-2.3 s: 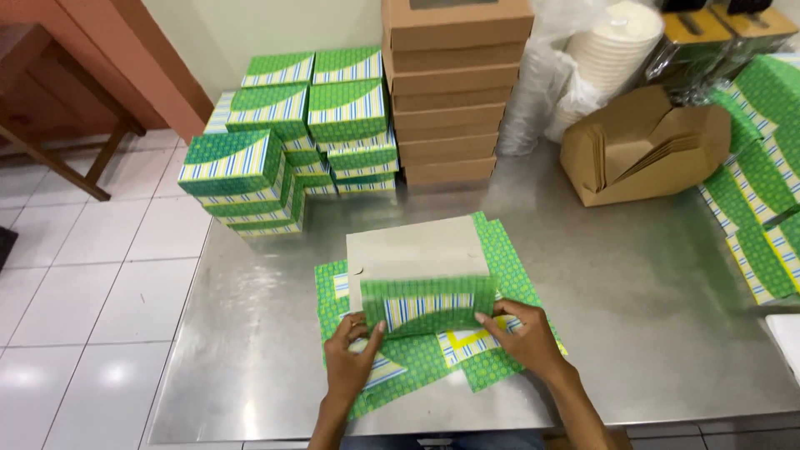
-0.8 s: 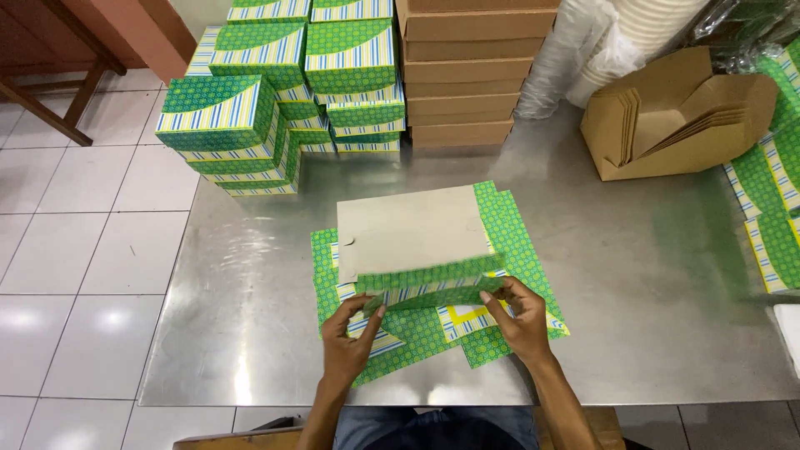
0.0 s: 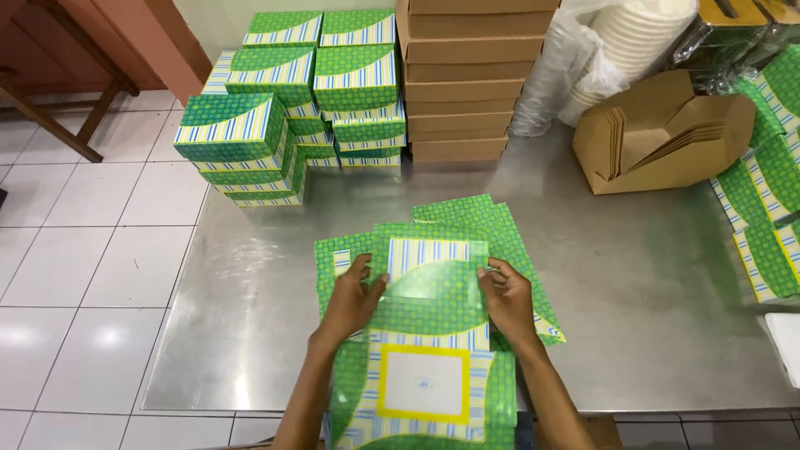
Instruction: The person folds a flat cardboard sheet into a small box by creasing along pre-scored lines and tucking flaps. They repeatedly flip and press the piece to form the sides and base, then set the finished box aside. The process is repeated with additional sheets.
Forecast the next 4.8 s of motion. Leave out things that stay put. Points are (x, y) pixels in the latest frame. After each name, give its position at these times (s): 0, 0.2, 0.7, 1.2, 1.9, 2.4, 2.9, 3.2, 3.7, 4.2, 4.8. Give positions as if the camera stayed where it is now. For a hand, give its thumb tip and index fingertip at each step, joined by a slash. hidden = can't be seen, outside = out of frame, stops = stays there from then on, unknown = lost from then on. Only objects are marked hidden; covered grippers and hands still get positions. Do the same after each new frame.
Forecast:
left hand: (387, 280)/(373, 259) (395, 297)/(383, 262) (448, 302)/(421, 258) (457, 315)/(448, 272) stops
right hand: (480, 273)/(486, 263) (480, 274)/(485, 266) (473, 275)/(465, 264) (463, 286)/(453, 260) (463, 257)/(464, 238) (461, 275)/(465, 232) (459, 307)/(467, 232) (460, 278)/(467, 233) (464, 252)/(469, 236) (457, 280)/(469, 233) (459, 273)/(469, 231)

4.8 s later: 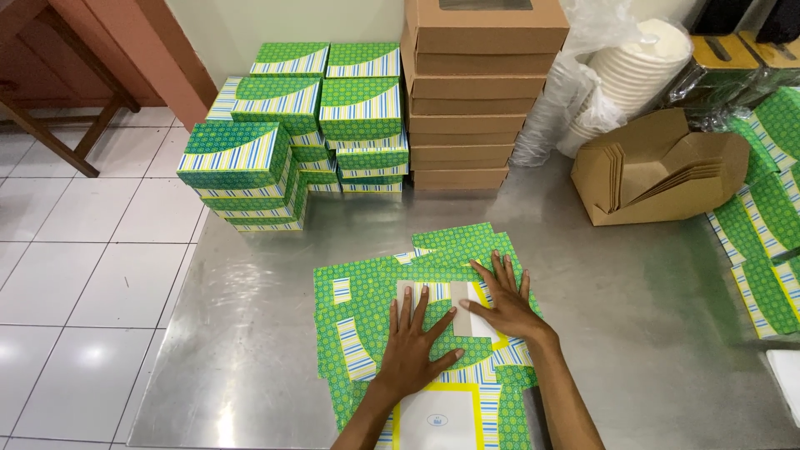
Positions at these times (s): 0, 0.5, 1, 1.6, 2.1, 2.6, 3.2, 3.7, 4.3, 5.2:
green patterned cardboard box blank with grey reverse: (438, 366) (438, 367) (437, 368) (439, 368) (437, 367) (436, 367) (438, 367) (437, 367) (439, 366) (450, 354)
left hand: (463, 351)/(456, 307) (463, 351)/(456, 308) (417, 319)/(396, 281) (411, 311)/(404, 277) (416, 370)/(399, 325) (421, 353)/(399, 314) (415, 319)/(399, 283) (418, 327)/(399, 291) (417, 334)/(398, 322) (396, 326)/(393, 321)
right hand: (462, 303)/(473, 260) (465, 288)/(471, 263) (425, 317)/(413, 285) (429, 319)/(411, 291) (429, 317)/(410, 288) (427, 317)/(409, 289) (426, 317)/(412, 290) (426, 317)/(411, 290) (425, 315)/(432, 276) (507, 305)/(503, 302)

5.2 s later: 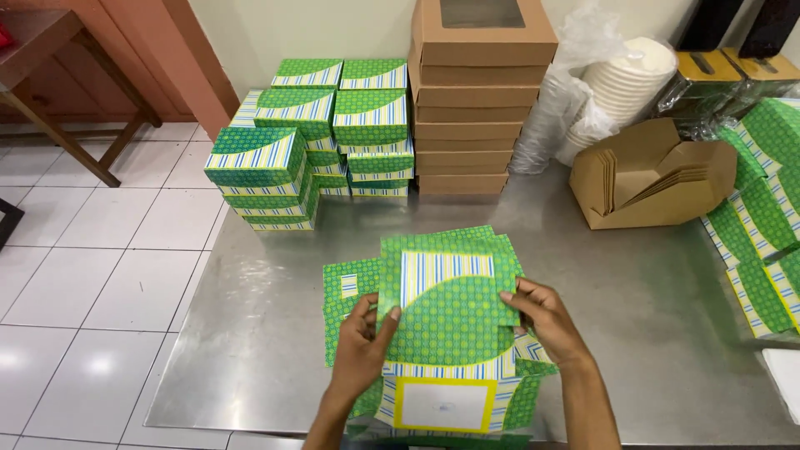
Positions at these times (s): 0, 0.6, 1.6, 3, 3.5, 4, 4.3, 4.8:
green patterned cardboard box blank with grey reverse: (448, 340) (462, 325) (418, 341) stops
left hand: (397, 311)/(394, 308) (367, 320)/(396, 312) (423, 366)/(415, 350) (456, 365)/(449, 327) stops
right hand: (502, 295)/(499, 294) (503, 308)/(506, 296) (479, 339)/(464, 333) (484, 329)/(472, 317) (470, 339)/(463, 312) (478, 335)/(466, 312) (478, 332)/(460, 317) (454, 302)/(464, 270)

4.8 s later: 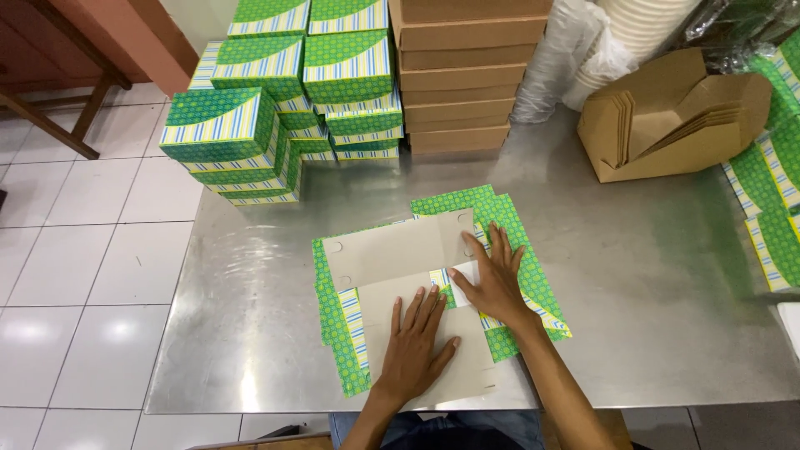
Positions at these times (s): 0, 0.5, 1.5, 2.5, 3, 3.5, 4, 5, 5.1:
left hand: (457, 338)/(445, 296) (456, 336)/(443, 293) (455, 334)/(442, 294) (456, 334)/(441, 291) (458, 333)/(441, 291) (452, 333)/(437, 290) (388, 338)/(349, 298) (381, 348)/(362, 322) (388, 344)/(368, 318)
right hand: (451, 272)/(462, 237) (444, 286)/(461, 229) (440, 266)/(458, 232) (443, 295)/(449, 242) (441, 267)/(452, 239) (441, 273)/(451, 237) (440, 288)/(442, 245) (447, 279)/(445, 246) (450, 278)/(449, 245)

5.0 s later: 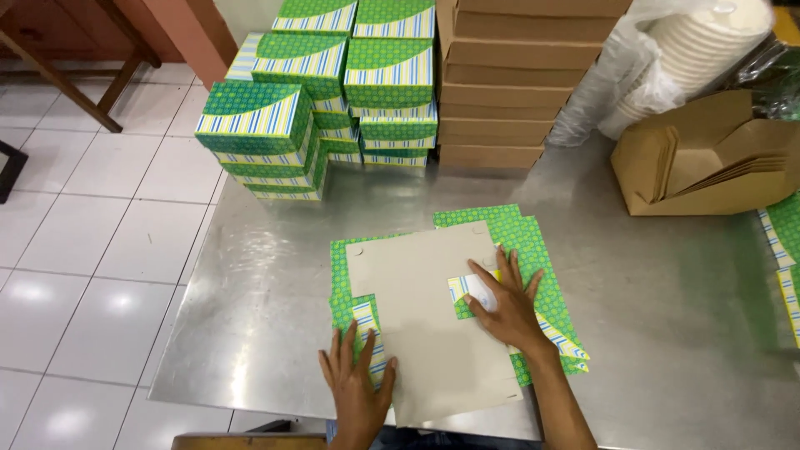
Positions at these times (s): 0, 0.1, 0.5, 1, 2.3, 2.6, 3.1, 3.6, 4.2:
green patterned cardboard box blank with grey reverse: (435, 320) (438, 319) (457, 317) (458, 302) stops
left hand: (393, 360)/(376, 332) (401, 357)/(383, 328) (417, 343)/(397, 307) (420, 345)/(402, 309) (411, 324)/(396, 285) (415, 315)/(408, 282) (435, 320)/(432, 294) (424, 303)/(429, 288) (427, 284)/(429, 261)
right hand: (467, 297)/(468, 263) (470, 297)/(472, 263) (496, 303)/(505, 271) (494, 289)/(503, 256) (493, 291)/(500, 261) (492, 291)/(500, 261) (459, 302)/(450, 263) (440, 309)/(433, 275) (440, 309)/(435, 274)

